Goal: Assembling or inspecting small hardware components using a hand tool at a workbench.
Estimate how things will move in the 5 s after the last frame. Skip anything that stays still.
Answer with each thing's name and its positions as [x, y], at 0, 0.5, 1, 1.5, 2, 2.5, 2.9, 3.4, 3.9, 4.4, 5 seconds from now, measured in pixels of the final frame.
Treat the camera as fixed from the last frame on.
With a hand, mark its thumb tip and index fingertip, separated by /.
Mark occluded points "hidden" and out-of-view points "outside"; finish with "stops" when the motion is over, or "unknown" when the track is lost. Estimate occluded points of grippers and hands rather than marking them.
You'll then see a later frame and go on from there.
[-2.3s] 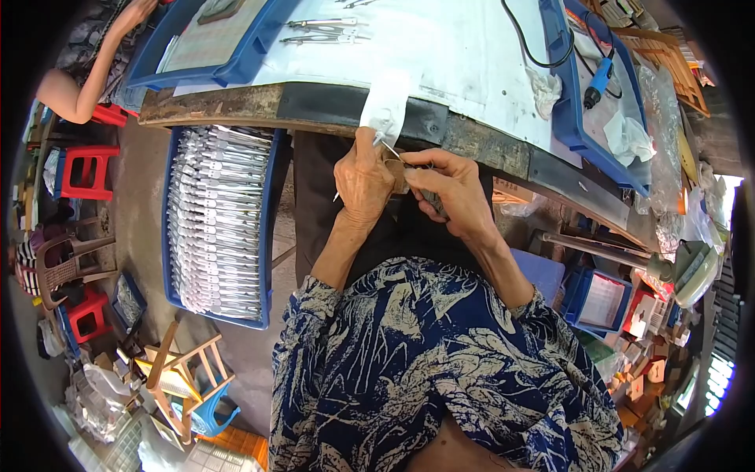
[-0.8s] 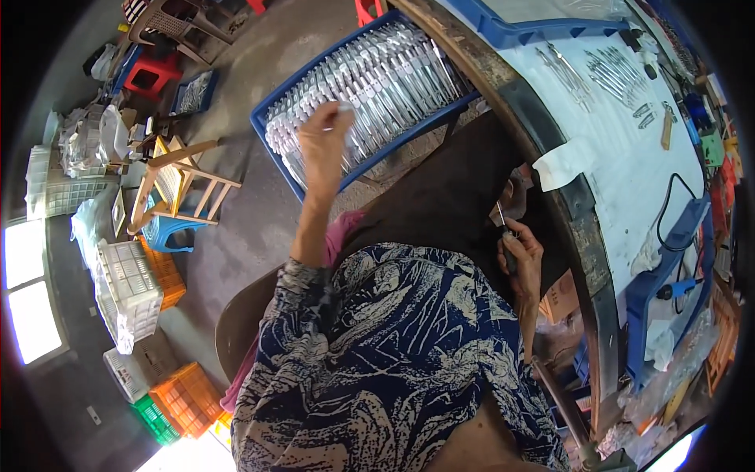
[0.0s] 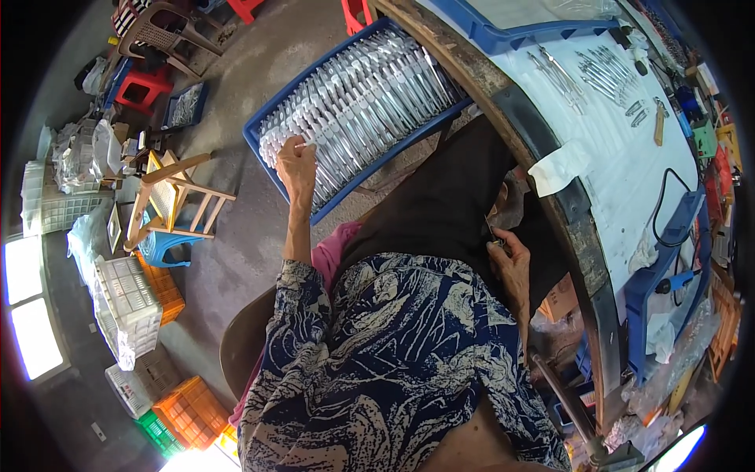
grey-handled screwdriver: [498, 243] [494, 240] [490, 240] [483, 235] stops
silver drafting compass: [563, 76] [563, 76] [563, 76] [563, 76] [561, 75] [558, 74] [557, 73] [582, 75] [518, 134] [521, 181] [511, 186]
left hand: [309, 148]/[303, 143] [307, 143]/[301, 139] [309, 142]/[306, 133] [494, 101]/[498, 94] [576, 70]/[580, 71] [561, 78]/[567, 80] [561, 84]/[567, 86] [580, 87]/[599, 87] [528, 133]/[526, 127] [531, 181]/[534, 178] [518, 189]/[520, 188]
right hand: [492, 245]/[491, 232] [494, 244]/[493, 231] [484, 249]/[487, 236] [479, 246]/[482, 232] [473, 243]/[476, 229] stops

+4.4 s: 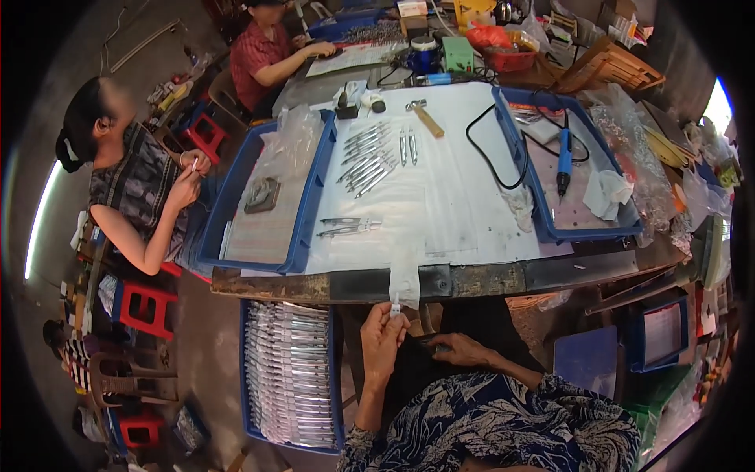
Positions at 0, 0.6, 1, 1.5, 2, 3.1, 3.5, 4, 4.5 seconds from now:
grey-handled screwdriver: [434, 347] [433, 346] [432, 345] [434, 346] [437, 349] [448, 321] [443, 318] stops
silver drafting compass: [394, 321] [395, 328] [395, 329] [400, 325] [406, 312] stops
left hand: [398, 312]/[400, 305] [400, 323]/[403, 318] [401, 327]/[402, 320] [404, 318]/[405, 313] [413, 305]/[416, 302] [411, 307]/[412, 303] stops
right hand: [435, 357]/[430, 344] [436, 359]/[429, 345] [437, 361]/[430, 348] [438, 359]/[432, 348] [438, 359]/[433, 347] [448, 332]/[441, 317] [443, 328]/[434, 313] stops

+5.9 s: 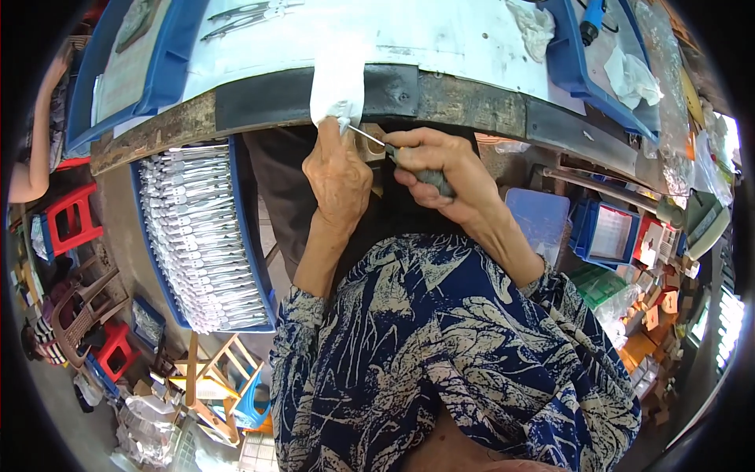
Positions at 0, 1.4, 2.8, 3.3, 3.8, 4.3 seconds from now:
right hand: [405, 155]/[391, 146] [393, 173]/[387, 153] [407, 156]/[382, 147] [396, 170]/[389, 147] stops

